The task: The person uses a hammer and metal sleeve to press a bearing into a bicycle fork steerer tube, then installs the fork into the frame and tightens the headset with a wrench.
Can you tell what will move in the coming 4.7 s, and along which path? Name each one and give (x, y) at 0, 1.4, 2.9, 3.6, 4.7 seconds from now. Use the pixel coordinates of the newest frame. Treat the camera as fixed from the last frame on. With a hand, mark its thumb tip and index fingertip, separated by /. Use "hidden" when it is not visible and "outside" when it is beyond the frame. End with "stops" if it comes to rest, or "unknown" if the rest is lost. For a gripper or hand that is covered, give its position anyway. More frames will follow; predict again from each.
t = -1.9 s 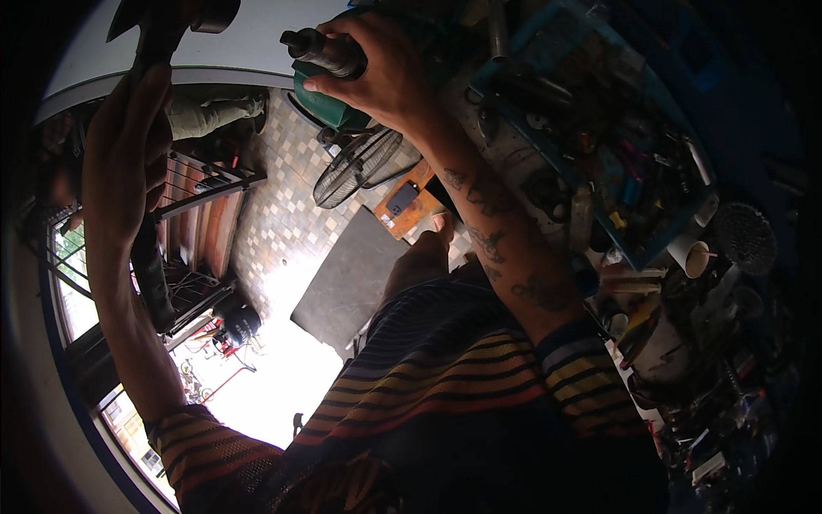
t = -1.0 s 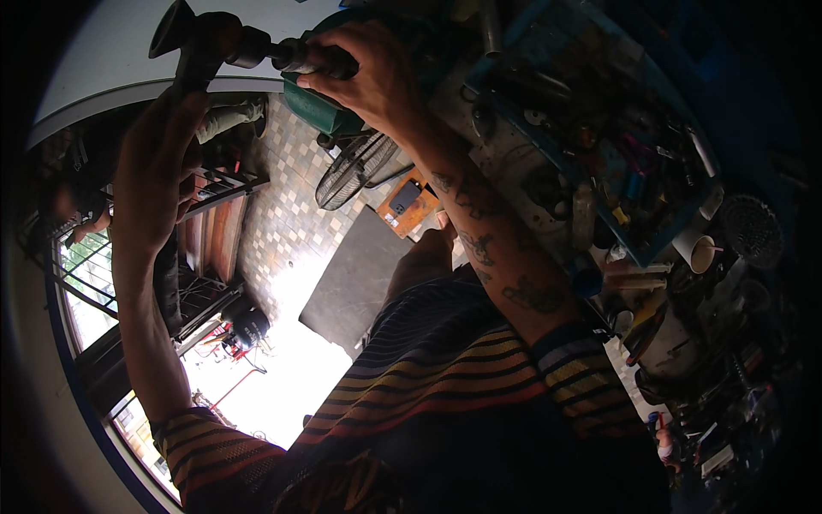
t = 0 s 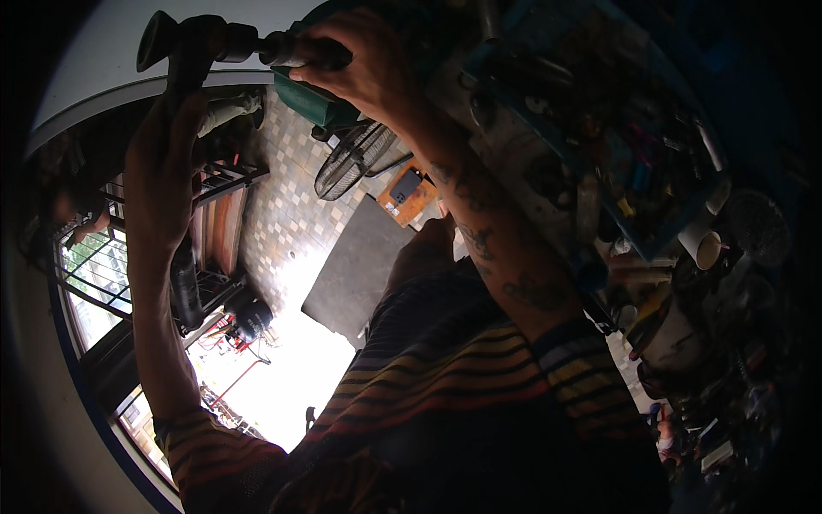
black-handled hammer: (180, 122) (256, 258) (515, 359) (655, 350) (641, 364)
metal bottom bracket cartridge: (308, 53) (309, 47) (593, 435) (609, 449) (622, 463)
left hand: (186, 120)/(192, 97) (247, 231)/(257, 251) (545, 381)/(540, 368) (652, 358)/(671, 344) (622, 469)/(626, 456)
right hand: (292, 80)/(304, 40) (296, 79)/(295, 20) (611, 442)/(609, 416) (615, 453)/(616, 432) (614, 471)/(629, 454)

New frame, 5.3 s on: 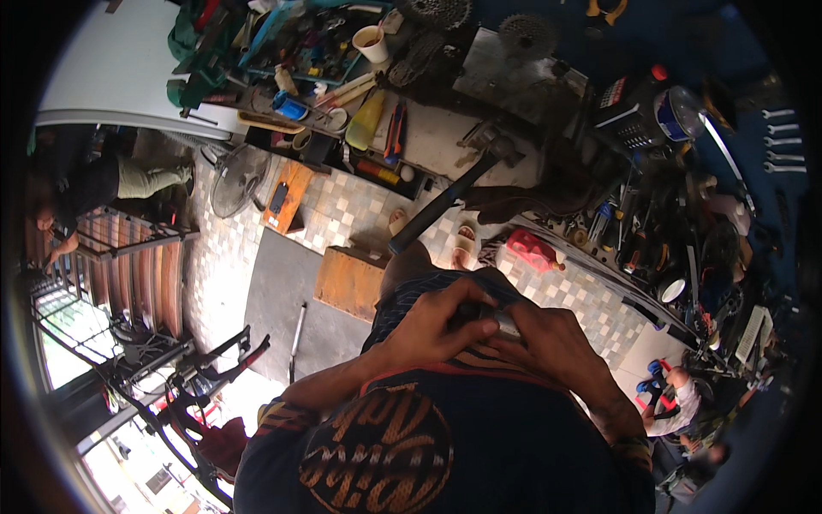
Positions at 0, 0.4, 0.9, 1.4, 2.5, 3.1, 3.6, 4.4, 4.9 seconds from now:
metal bottom bracket cartridge: (498, 321) (499, 303) (518, 348) (565, 299) (521, 282) (433, 331) (408, 362) (400, 391) (414, 360)
small metal ring cup: hidden hidden hidden (402, 156) (429, 129) stops
left hand: (488, 327)/(484, 304) (512, 321)/(503, 282) (526, 341)/(506, 320) (432, 153)/(410, 151) (502, 294)/(502, 261) (413, 334)/(424, 297) (382, 356)/(410, 351) (395, 397)/(383, 364) (396, 357)/(405, 336)
right hand: (492, 344)/(510, 316) (491, 328)/(507, 288) (503, 370)/(523, 338) (541, 323)/(562, 295) (510, 301)/(521, 259) (443, 354)/(447, 302) (406, 375)/(411, 339) (415, 394)/(413, 364) (436, 376)/(435, 336)

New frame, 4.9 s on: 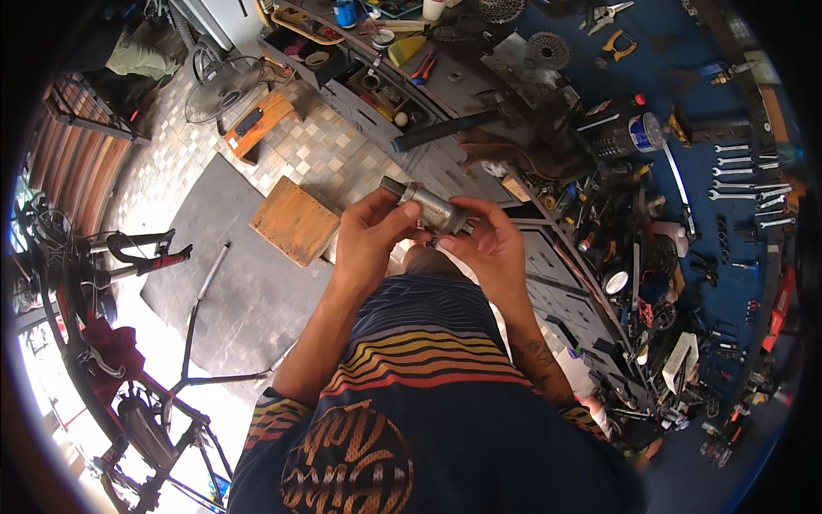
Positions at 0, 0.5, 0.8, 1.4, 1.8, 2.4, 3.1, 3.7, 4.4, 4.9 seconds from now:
metal bottom bracket cartridge: (433, 208) (498, 156) (463, 92) (456, 94) stops
dark brown rag: (529, 150) (529, 150) (525, 157) (544, 158) (544, 159) (549, 168) (386, 288) (505, 177) (504, 221) (494, 223)
left hand: (412, 202)/(419, 193) (481, 144)/(485, 156) (469, 99)/(454, 113) (531, 151)/(524, 144) (544, 150)/(536, 148) (537, 149)/(527, 153) (378, 305)/(385, 286) (500, 139)/(505, 149) (544, 247)/(543, 219) (531, 241)/(528, 223)
right hand: (444, 241)/(453, 196) (491, 176)/(506, 151) (521, 174)/(537, 154) (550, 157)/(559, 149) (556, 170)/(566, 174) (577, 161)/(576, 159) (405, 303)/(400, 289) (612, 230)/(614, 226) (550, 233)/(533, 222) (533, 231)/(530, 231)

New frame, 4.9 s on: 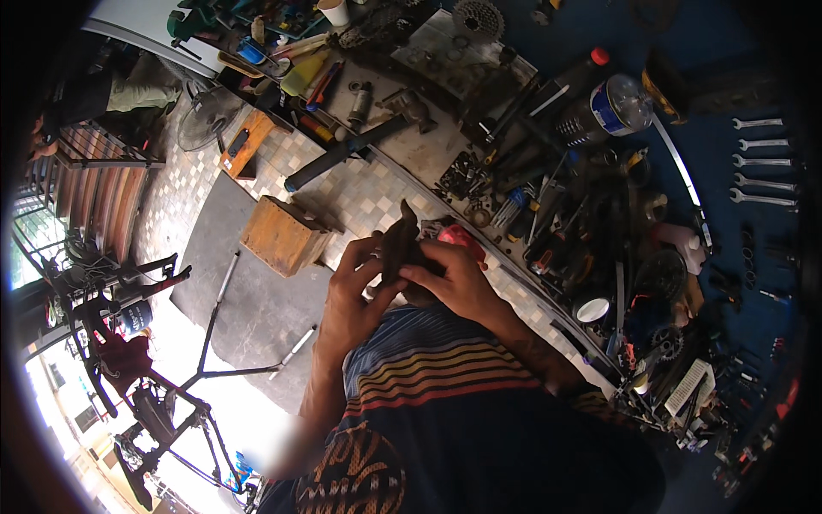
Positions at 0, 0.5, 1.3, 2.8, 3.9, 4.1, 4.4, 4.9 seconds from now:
dark brown rag: (399, 249) (472, 191) hidden hidden hidden hidden hidden hidden
small thin metal tool: hidden (482, 127) (259, 364) (214, 413) hidden hidden hidden hidden
left hand: (401, 284)/(395, 263) (346, 277)/(345, 265) (266, 370)/(248, 362) (222, 418)/(218, 419) stops
right hand: (402, 272)/(412, 266) (483, 122)/(498, 118) (261, 363)/(261, 357) (191, 408)/(190, 401) stops

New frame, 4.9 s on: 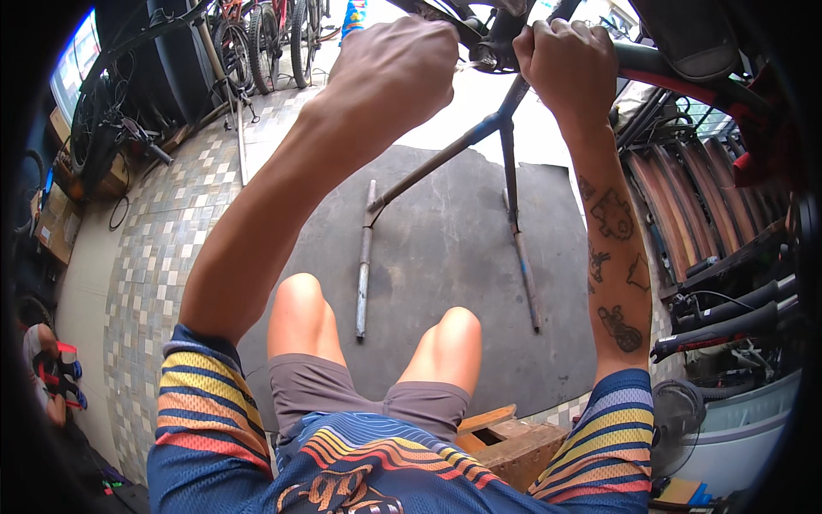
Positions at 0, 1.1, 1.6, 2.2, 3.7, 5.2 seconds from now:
left hand: (430, 62)/(439, 58) (460, 68)/(466, 75) (463, 67)/(467, 74) (462, 68)/(463, 76) (463, 71)/(453, 75) (453, 48)/(454, 54)

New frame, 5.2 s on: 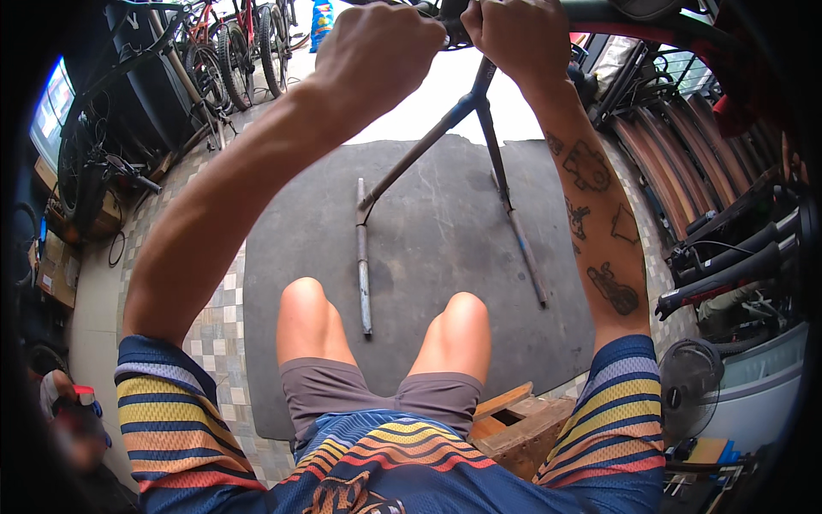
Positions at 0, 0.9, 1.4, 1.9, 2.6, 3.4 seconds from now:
left hand: (406, 35)/(409, 41) (400, 48)/(408, 36) (396, 54)/(402, 45) (402, 65)/(407, 59) (407, 54)/(409, 51) (399, 53)/(402, 46)

